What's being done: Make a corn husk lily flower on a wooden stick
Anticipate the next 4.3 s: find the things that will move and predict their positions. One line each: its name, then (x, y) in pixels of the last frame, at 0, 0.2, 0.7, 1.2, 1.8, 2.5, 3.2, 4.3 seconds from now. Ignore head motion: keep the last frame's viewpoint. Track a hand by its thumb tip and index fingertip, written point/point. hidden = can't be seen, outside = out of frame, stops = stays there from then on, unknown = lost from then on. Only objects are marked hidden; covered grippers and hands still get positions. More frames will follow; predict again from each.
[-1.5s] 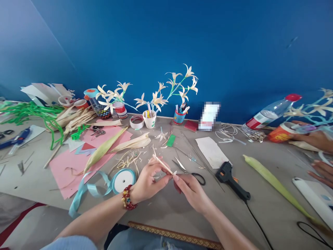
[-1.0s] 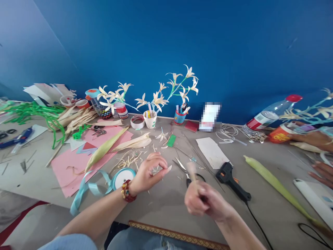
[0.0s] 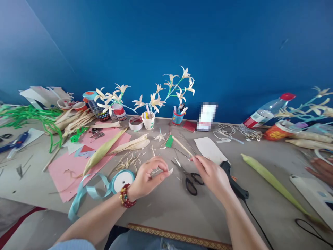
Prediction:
wooden stick: (189, 153) (188, 161) (196, 170) stops
small corn husk petal: (171, 172) (168, 169) (172, 175) (174, 170) (171, 174) (171, 177) (171, 181) (170, 180)
left hand: (168, 171)/(166, 175) (165, 170)/(164, 172) (170, 177)/(170, 182) (167, 169)/(169, 168) (170, 173)/(169, 177) (168, 176)/(169, 181) stops
right hand: (194, 160)/(191, 166) (194, 164)/(190, 164) (174, 177)/(173, 178) (181, 172)/(180, 176) (174, 176)/(175, 180) (174, 180)/(176, 183) (173, 184)/(175, 186) (172, 181)/(177, 184)

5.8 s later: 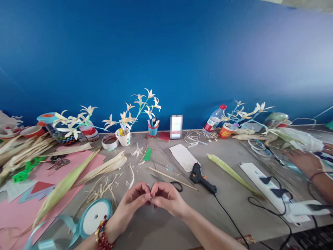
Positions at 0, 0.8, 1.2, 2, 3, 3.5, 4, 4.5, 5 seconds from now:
small corn husk petal: (151, 198) (151, 201) (150, 201) (149, 190) (150, 194) (149, 192) (149, 196) (155, 196) (150, 198)
left hand: (149, 194)/(148, 197) (147, 198)/(146, 203) (149, 199)/(146, 204) (147, 190)/(148, 192) (148, 193)/(148, 197) (145, 192)/(147, 194) (149, 196)/(148, 199) (143, 196)/(143, 199) (149, 198)/(147, 201)
right hand: (151, 199)/(155, 199) (151, 200)/(157, 201) (150, 201)/(156, 202) (152, 190)/(155, 195) (151, 193)/(155, 197) (152, 190)/(156, 195) (150, 195)/(155, 199) (156, 193)/(159, 195) (151, 197)/(156, 199)

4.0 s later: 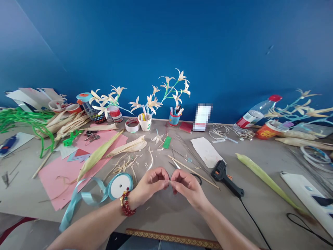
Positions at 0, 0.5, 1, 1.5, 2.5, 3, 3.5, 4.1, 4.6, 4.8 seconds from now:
small corn husk petal: (170, 182) (175, 183) (170, 184) (171, 181) (169, 181) (170, 180) (170, 180) (170, 180) (168, 175) (169, 176)
left hand: (170, 181)/(167, 183) (164, 180)/(164, 183) (170, 184)/(167, 186) (165, 176)/(168, 180) (170, 183)/(166, 184) (168, 178)/(166, 180) (167, 175)/(163, 181) stops
right hand: (171, 181)/(174, 186) (177, 181)/(180, 184) (172, 184)/(175, 186) (175, 179)/(178, 183) (172, 180)/(175, 185) (173, 179)/(176, 183) (189, 177)/(192, 183) (183, 173)/(186, 178) (172, 176)/(174, 180) (171, 177)/(174, 181)

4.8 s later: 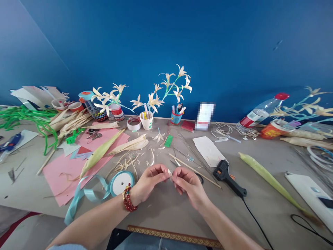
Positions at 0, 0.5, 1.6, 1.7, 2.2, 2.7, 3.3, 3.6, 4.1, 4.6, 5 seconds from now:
small corn husk petal: (170, 174) (171, 180) (172, 184) (172, 183) (173, 178) (175, 180) (161, 148) hidden hidden hidden hidden
thin corn husk sliver: hidden hidden hidden hidden hidden hidden hidden (158, 145) (166, 167) (172, 184) (176, 188)
left hand: (169, 174)/(168, 176) (170, 177)/(168, 180) (172, 180)/(169, 183) (172, 180)/(168, 183) (173, 181)/(170, 184) (169, 180)/(165, 182) (171, 190)/(171, 193) (174, 182)/(171, 184) (169, 172)/(165, 177) (174, 182)/(169, 187) (175, 188)/(171, 193)
right hand: (173, 176)/(175, 180) (172, 179)/(175, 183) (175, 181)/(176, 185) (175, 181)/(175, 184) (175, 176)/(177, 182) (178, 173)/(182, 178) (164, 151)/(166, 152) (161, 145)/(160, 147) (166, 164)/(167, 167) (174, 185)/(175, 189) (176, 191)/(182, 194)

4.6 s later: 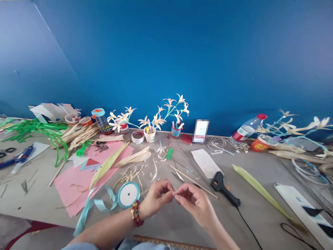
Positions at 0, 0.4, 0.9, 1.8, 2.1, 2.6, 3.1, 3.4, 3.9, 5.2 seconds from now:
black-handled scissors: (182, 180) (182, 180) (182, 180) (182, 180) (182, 180) (182, 180) (188, 186) (188, 187) (192, 194) (181, 192)
long narrow corn husk strip: (156, 170) (156, 170) (156, 170) (156, 170) (160, 174) (172, 172) (165, 171) (168, 173) (163, 169) (165, 171)
left hand: (176, 190)/(171, 195) (177, 197)/(173, 201) (174, 194)/(171, 196) (152, 171)/(159, 169) (158, 169)/(161, 170) (163, 174)/(164, 169) (170, 180)/(167, 184) (171, 178)/(169, 182) (167, 173)/(164, 176) (170, 174)/(168, 178)
right hand: (176, 193)/(177, 197) (178, 199)/(183, 201) (181, 196)/(186, 204) (185, 202)/(184, 202) (187, 194)/(187, 199) (176, 184)/(176, 191) (190, 190)/(189, 189) (195, 195)/(194, 192) (197, 201)/(193, 199) (186, 206)/(182, 204)

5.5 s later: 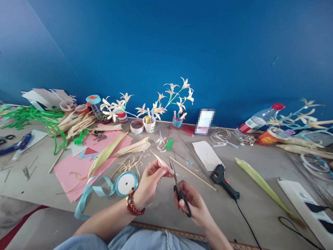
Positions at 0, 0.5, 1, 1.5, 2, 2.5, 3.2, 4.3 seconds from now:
long narrow corn husk strip: (163, 164) (162, 161) (172, 164) (172, 165) (172, 165) (175, 166) (169, 169) (176, 180)
left hand: (168, 167)/(165, 171) (170, 167)/(168, 172) (172, 173)/(171, 176) (171, 175)/(171, 178) (172, 174)/(171, 178) (171, 172)/(169, 176) (168, 170)/(164, 174) (171, 175)/(170, 176)
right hand: (181, 202)/(181, 197) (180, 201)/(183, 199) (186, 203)/(185, 199) (182, 201)/(182, 200) (181, 200)/(183, 200) (182, 200)/(185, 202) (179, 200)/(182, 200) (185, 208)/(185, 201)

